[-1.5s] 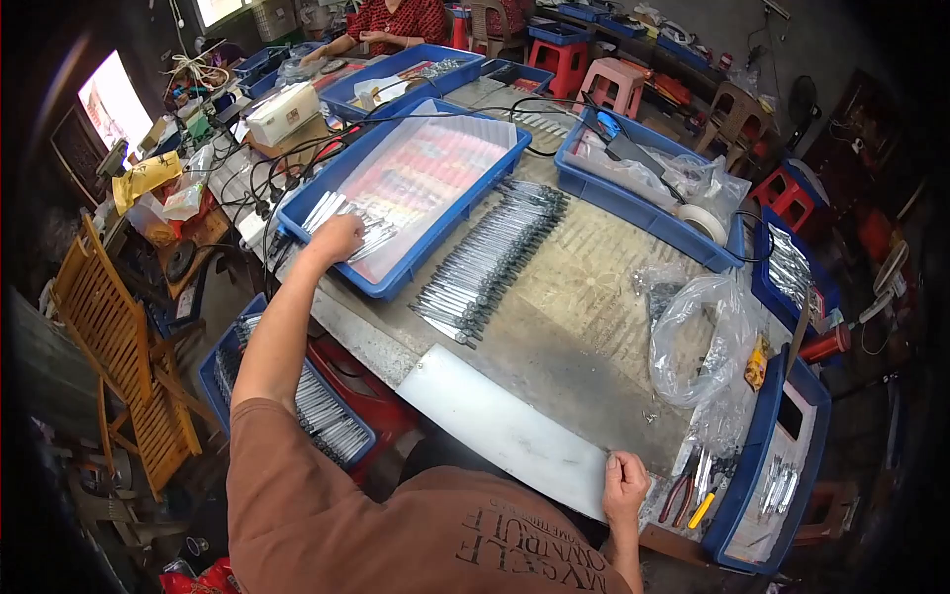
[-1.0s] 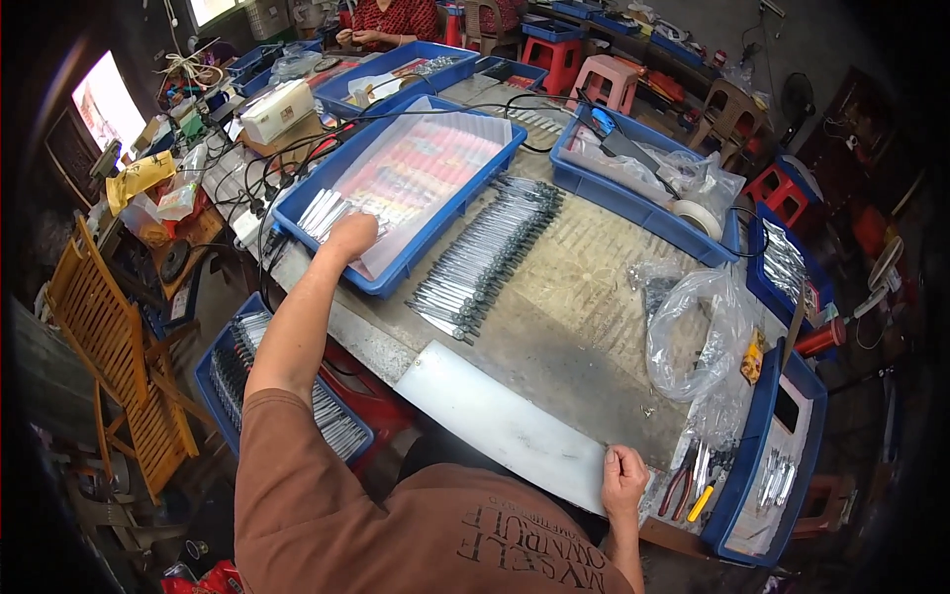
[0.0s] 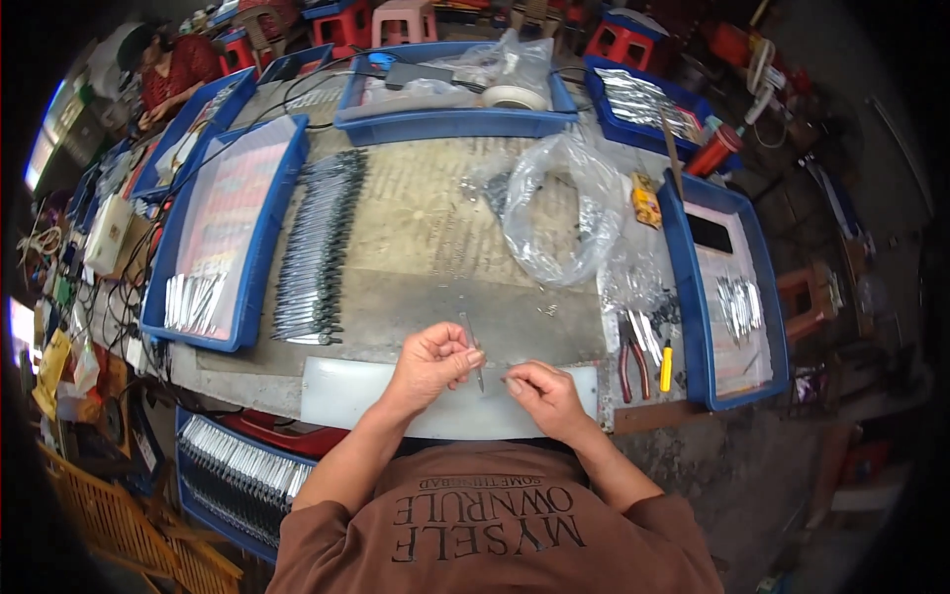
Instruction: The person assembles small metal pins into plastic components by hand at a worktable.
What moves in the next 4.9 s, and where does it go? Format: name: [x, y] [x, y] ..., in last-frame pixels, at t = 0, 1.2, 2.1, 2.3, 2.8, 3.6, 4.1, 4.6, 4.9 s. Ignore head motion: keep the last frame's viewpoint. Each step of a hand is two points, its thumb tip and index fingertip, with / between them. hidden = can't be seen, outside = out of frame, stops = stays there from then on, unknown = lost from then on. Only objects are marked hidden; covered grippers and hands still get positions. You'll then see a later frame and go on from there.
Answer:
flat silver metal compass leg: [473, 355] [484, 376] [490, 381] [487, 382] [508, 386] [524, 386] [524, 386] [521, 385] [521, 378]
flat silver metal compass leg: hidden hidden hidden hidden [625, 339] [533, 384] [530, 385] stops
left hand: [479, 352]/[473, 347] [486, 365]/[479, 360] [490, 370]/[488, 367] [487, 371]/[487, 369] [511, 377]/[512, 374] [526, 375]/[531, 370] [527, 376]/[532, 373] [526, 372]/[530, 373] [525, 362]/[525, 364]
right hand: [509, 384]/[510, 376] [728, 312]/[726, 309] [711, 323]/[712, 324] [717, 316]/[719, 321] [630, 360]/[627, 344] [532, 396]/[533, 389] [528, 399]/[529, 391] [525, 394]/[525, 394] [524, 384]/[527, 388]

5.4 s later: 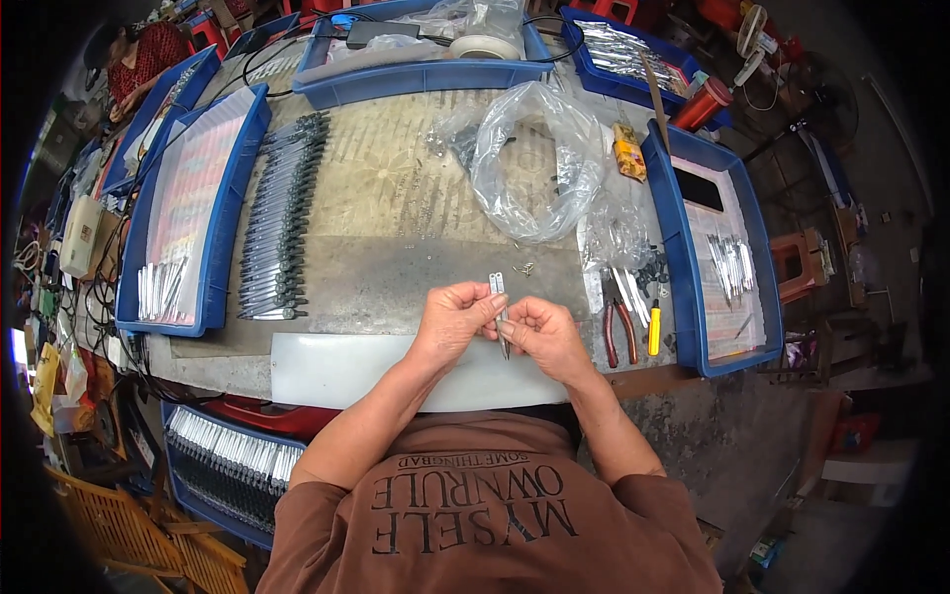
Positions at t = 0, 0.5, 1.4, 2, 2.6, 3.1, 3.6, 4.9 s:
flat silver metal compass leg: [497, 315] [500, 311] [488, 350] [503, 342] [492, 308] hidden hidden hidden
flat silver metal compass leg: [503, 315] [506, 311] [493, 350] [508, 344] [495, 313] hidden hidden hidden
large clear plastic bag with rolled rim: [537, 162] [537, 162] [537, 162] [537, 162] [537, 162] [536, 173] [524, 161] [548, 182]
left hand: [503, 296]/[505, 298] [505, 292]/[507, 294] [501, 326]/[496, 333] [505, 355]/[503, 349] [489, 317]/[480, 311] [494, 320]/[485, 314] [495, 322]/[486, 316] [502, 321]/[494, 313]
right hand: [501, 323]/[505, 327] [502, 319]/[505, 324] [514, 318]/[516, 323] [510, 334]/[520, 339] [587, 184]/[599, 171] [578, 165]/[594, 154] [574, 143]/[583, 138] [497, 143]/[490, 122]

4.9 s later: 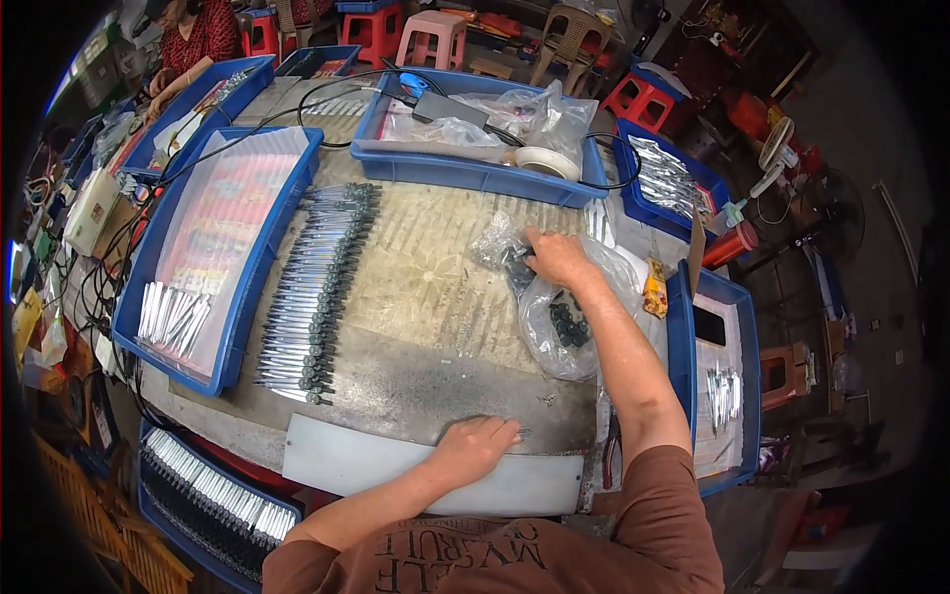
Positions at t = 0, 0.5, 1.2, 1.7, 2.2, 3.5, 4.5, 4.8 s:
large clear plastic bag with rolled rim: [576, 315] [576, 315] [576, 315] [576, 315] [576, 315] [576, 315] [592, 302] [591, 302]
small clear plastic parts bag: [518, 260] [527, 259] [580, 270] [592, 273] [597, 277] [564, 241] [543, 236] [543, 236]
right hand: [537, 258]/[533, 233] [551, 243]/[550, 239] [592, 249]/[596, 243] [608, 255]/[613, 250] [619, 260]/[623, 257] [571, 230]/[572, 212] [582, 364]/[587, 361] [583, 356]/[588, 358]

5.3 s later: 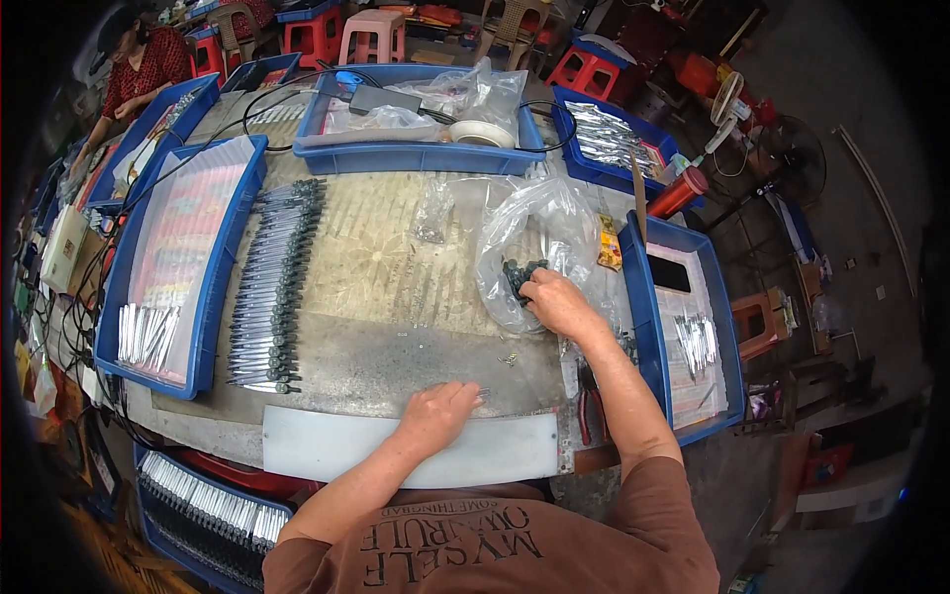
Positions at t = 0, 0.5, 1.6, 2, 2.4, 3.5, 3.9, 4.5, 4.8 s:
dark plastic compass head: hidden [535, 267] [525, 395] [518, 407] [511, 415] [510, 419] [507, 423] [498, 430] [493, 431]
left hand: [479, 403]/[472, 394] [479, 400]/[470, 395] [481, 423]/[476, 412] [484, 433]/[480, 420] [485, 436]/[478, 425] stops
right hand: [533, 302]/[528, 296] [541, 279]/[540, 269] [537, 387]/[534, 381] [531, 402]/[528, 395] [524, 411]/[523, 403] [522, 413]/[520, 410] [521, 408]/[519, 417] unknown

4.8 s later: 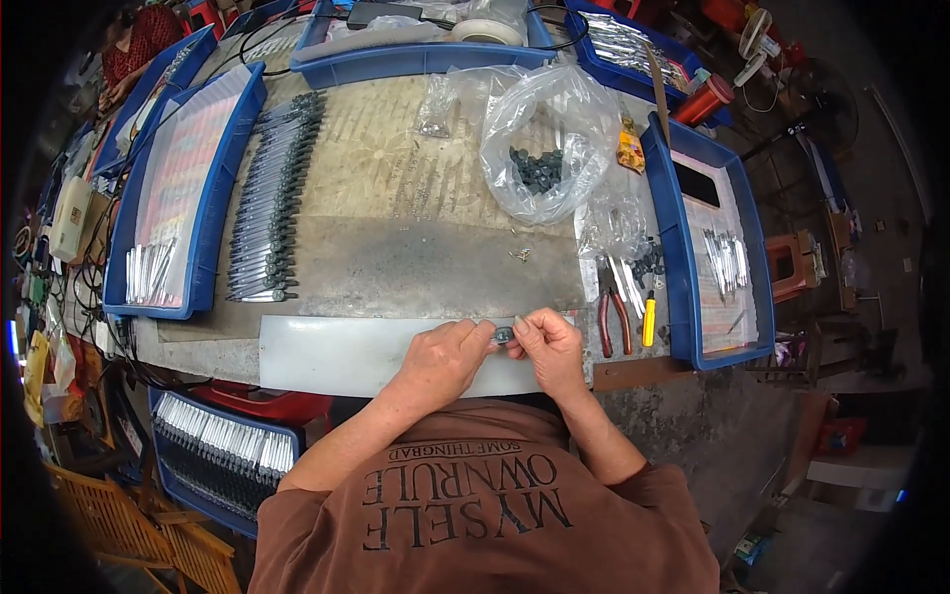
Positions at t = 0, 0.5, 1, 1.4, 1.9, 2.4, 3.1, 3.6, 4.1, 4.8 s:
right hand: [518, 321]/[516, 329] [513, 346]/[511, 328] [509, 353]/[508, 336] [508, 354]/[505, 337] [509, 350]/[508, 333] [507, 341]/[509, 325] [520, 328]/[520, 311] [538, 266]/[541, 259] [534, 259]/[538, 261] [533, 288]/[538, 290]

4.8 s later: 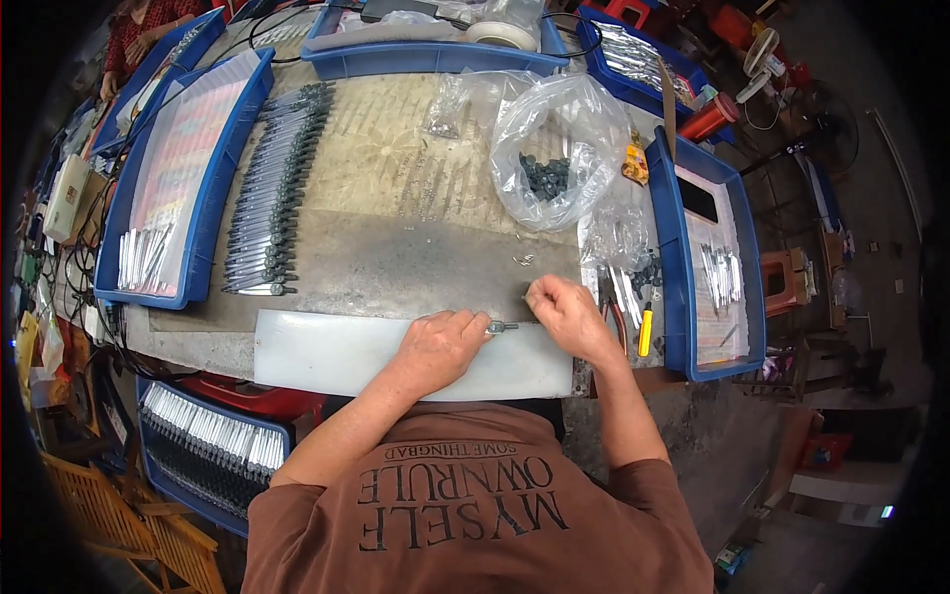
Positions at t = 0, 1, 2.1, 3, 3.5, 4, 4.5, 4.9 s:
right hand: [536, 295]/[540, 296] [510, 323]/[518, 318] [537, 264]/[539, 262] [515, 329]/[518, 325] [510, 328]/[515, 325] [509, 332]/[518, 324] [502, 323]/[505, 319] [500, 326]/[504, 323]

